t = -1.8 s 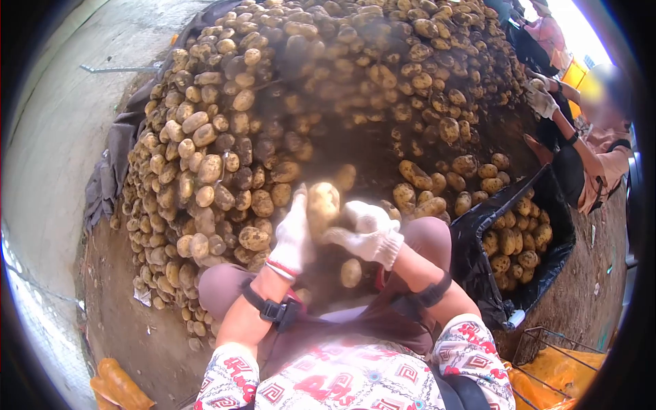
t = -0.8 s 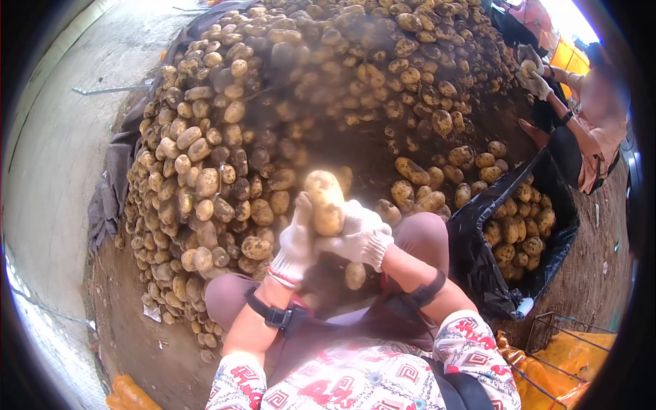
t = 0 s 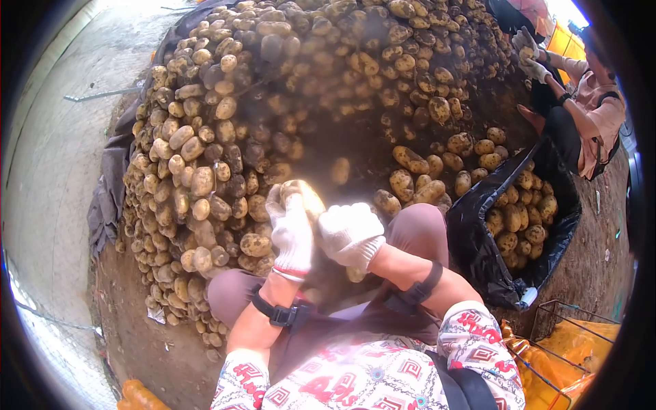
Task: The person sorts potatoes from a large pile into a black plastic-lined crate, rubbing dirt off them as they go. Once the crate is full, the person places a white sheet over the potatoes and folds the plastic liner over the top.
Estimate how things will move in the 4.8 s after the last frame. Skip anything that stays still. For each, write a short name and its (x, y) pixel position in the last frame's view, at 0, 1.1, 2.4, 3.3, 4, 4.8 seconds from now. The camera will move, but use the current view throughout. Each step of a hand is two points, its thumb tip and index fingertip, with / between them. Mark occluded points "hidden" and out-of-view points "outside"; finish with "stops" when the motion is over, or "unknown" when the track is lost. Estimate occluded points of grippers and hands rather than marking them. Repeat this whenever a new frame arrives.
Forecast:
oval yellow potato: (301, 203) (316, 202) (315, 194) hidden hidden hidden
large plump potato: (255, 245) (255, 245) (255, 245) (255, 245) (244, 234) (321, 211)
left hand: (292, 190)/(285, 183) (299, 191)/(297, 183) (291, 186)/(304, 178) (238, 241)/(234, 248) (258, 234)/(243, 248) (309, 205)/(310, 192)
right hand: (323, 234)/(330, 231) (324, 246)/(337, 211) (326, 221)/(347, 186) (506, 202)/(509, 198) (337, 211)/(334, 193) (320, 221)/(319, 172)

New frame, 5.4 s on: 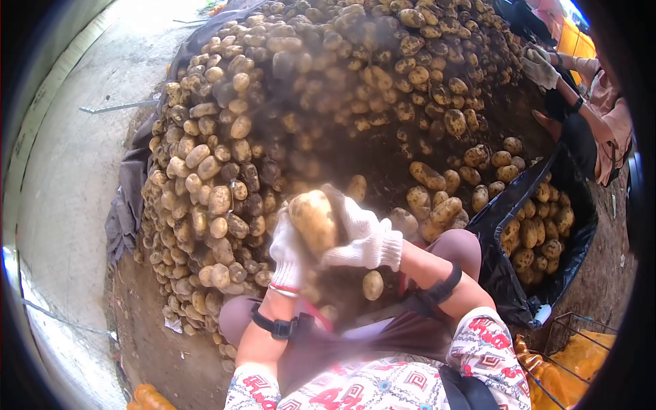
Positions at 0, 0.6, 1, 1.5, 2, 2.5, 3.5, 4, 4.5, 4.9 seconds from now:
large plump potato: (314, 221) (310, 242) (315, 236) (420, 224) (518, 244) (524, 235) (518, 246) stops
rounded tan potato: hidden hidden hidden hidden hidden hidden (294, 221) (351, 222) (329, 242) (333, 238)
left hand: (284, 203)/(316, 195) (269, 215)/(314, 210) (292, 220)/(308, 213) (300, 212)/(328, 200) (192, 232)/(212, 223) (288, 285)/(270, 280) (292, 213)/(292, 192) (318, 189)/(352, 191) (334, 242)/(336, 221) (347, 262)/(316, 213)
right hand: (324, 258)/(327, 188) (326, 269)/(323, 210) (333, 267)/(343, 250) (428, 232)/(434, 200) (515, 250)/(531, 247) (526, 237)/(519, 245) (333, 242)/(342, 186) (359, 226)/(354, 198) (344, 231)/(342, 212) (331, 255)/(338, 226)

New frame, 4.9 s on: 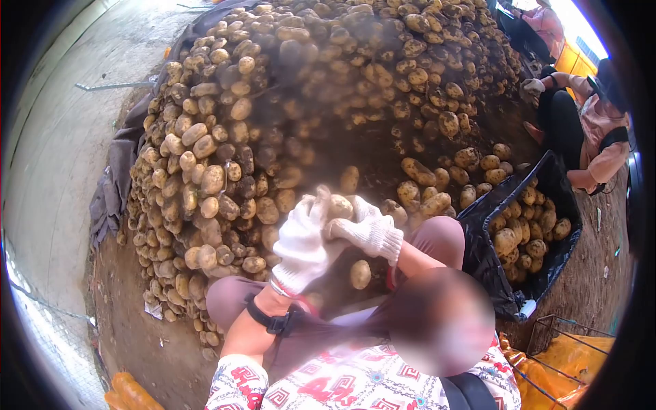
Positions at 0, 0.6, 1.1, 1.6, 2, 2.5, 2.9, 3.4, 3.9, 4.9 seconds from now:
rounded tan potato: (337, 210) (333, 213) (331, 222) (510, 269) (508, 267) (514, 272) (511, 271) (495, 283) stops
smooth pale oval potato: (360, 274) (360, 274) (360, 274) (360, 274) (360, 274) (363, 264) (370, 227) (495, 198) (526, 277) hidden
dirt-speckled oval potato: (381, 221) (381, 221) (381, 221) (381, 221) (381, 221) (381, 221) hidden hidden hidden (398, 209)
left hand: (346, 239)/(321, 186) (348, 240)/(314, 190) (329, 199)/(334, 189) (339, 206)/(341, 204) (318, 230)/(317, 235) (374, 282)/(362, 255) (362, 222)/(368, 217) (507, 197)/(496, 164) (416, 181)/(412, 183) (400, 206)/(392, 197)
right hand: (331, 230)/(337, 204) (342, 224)/(351, 223) (376, 202)/(366, 195) (529, 255)/(527, 255) (507, 265)/(516, 272) (508, 268)/(513, 277) (505, 265)/(515, 265) (504, 202)/(510, 182) (525, 282)/(532, 279) (454, 203)/(460, 185)

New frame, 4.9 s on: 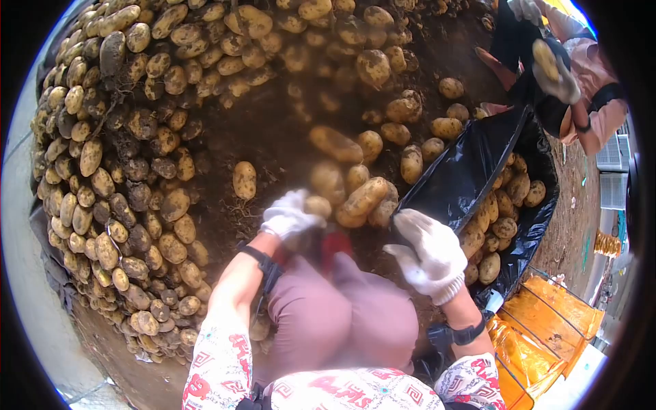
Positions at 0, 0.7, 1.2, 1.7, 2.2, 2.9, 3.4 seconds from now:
dirt-speckled oval potato: (317, 208) (457, 273) (494, 281) hidden hidden hidden hidden
dark-spotted yellow potato: hidden hidden (337, 278) (289, 224) (355, 218) (495, 294) hidden
left hand: (317, 215)/(304, 198) (469, 294)/(481, 250) (374, 197)/(365, 183) (313, 234)/(276, 214) (335, 196)/(360, 199) (455, 297)/(463, 250) (267, 213)/(257, 215)
right hand: (392, 248)/(401, 220) (470, 235)/(466, 228) (517, 266)/(508, 260) (474, 262)/(482, 258) (476, 269)/(491, 244) (523, 280)/(519, 266) (482, 263)/(483, 263)

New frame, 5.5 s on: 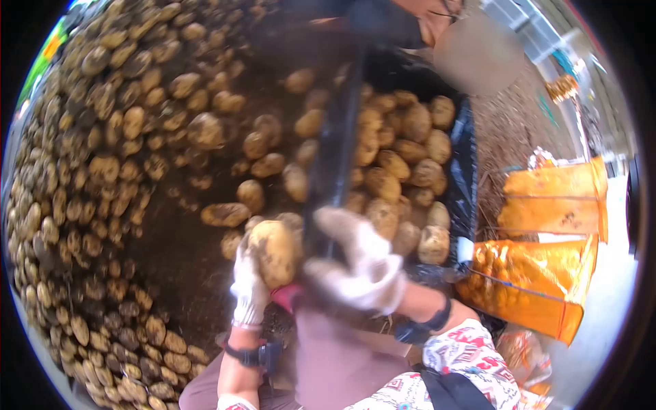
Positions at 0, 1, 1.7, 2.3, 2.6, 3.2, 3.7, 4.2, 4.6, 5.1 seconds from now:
long golden potato: (273, 252) (424, 198) stops
plump golden potato: hidden (279, 259) (273, 259) (255, 279) (402, 224) (394, 166) hidden hidden hidden hidden
large oblong yellow potato: (233, 245) (233, 245) (233, 245) (233, 245) (233, 245) (233, 246) (235, 247) (266, 264) (323, 270) (372, 170)
left hand: (251, 242)/(256, 230) (284, 275)/(262, 250) (278, 268)/(268, 254) (231, 268)/(235, 248) (272, 268)/(279, 255) (248, 253)/(222, 240) (244, 254)/(221, 233) (214, 257)/(238, 242) (260, 249)/(279, 242) (250, 249)/(266, 247)
right hand: (320, 261)/(330, 213) (453, 218)/(454, 203) (290, 314)/(278, 300) (263, 309)/(268, 258) (399, 244)/(423, 188) (387, 162)/(410, 128) (364, 245)/(373, 205) (280, 296)/(264, 220) (325, 308)/(337, 231) (370, 201)/(400, 166)

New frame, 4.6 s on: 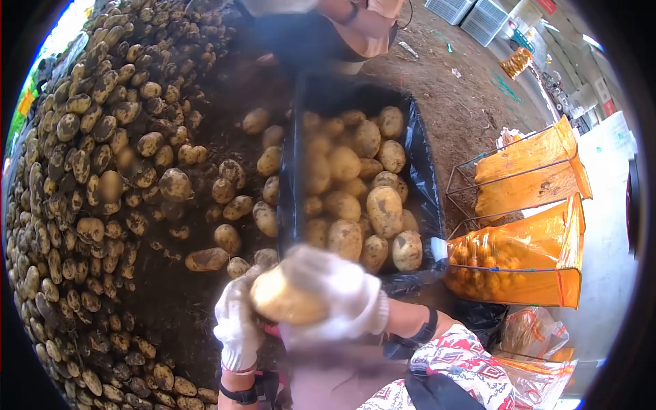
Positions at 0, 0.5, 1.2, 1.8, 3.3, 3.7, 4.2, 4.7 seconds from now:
large oblong yellow potato: (287, 295) (327, 196) (325, 200) stops
medium mottled potato: (239, 269) (239, 269) (233, 269) (310, 292) (324, 262) stops
large muddy oblong potato: (266, 259) (266, 259) (266, 259) (266, 259) (239, 288) (370, 240) (410, 182) hidden
left hand: (232, 286)/(249, 277) (229, 287)/(244, 283) (243, 266)/(225, 276) (271, 298)/(280, 278) (210, 298)/(230, 281) (287, 303)/(287, 278) (256, 297)/(255, 289) (229, 287)/(220, 282)
right hand: (294, 328)/(287, 260) (329, 224)/(352, 186) (315, 193)/(314, 169) (312, 316)/(312, 261) (250, 321)/(245, 273) (370, 255)/(388, 200) (407, 190)/(416, 168) (397, 178)/(399, 175)

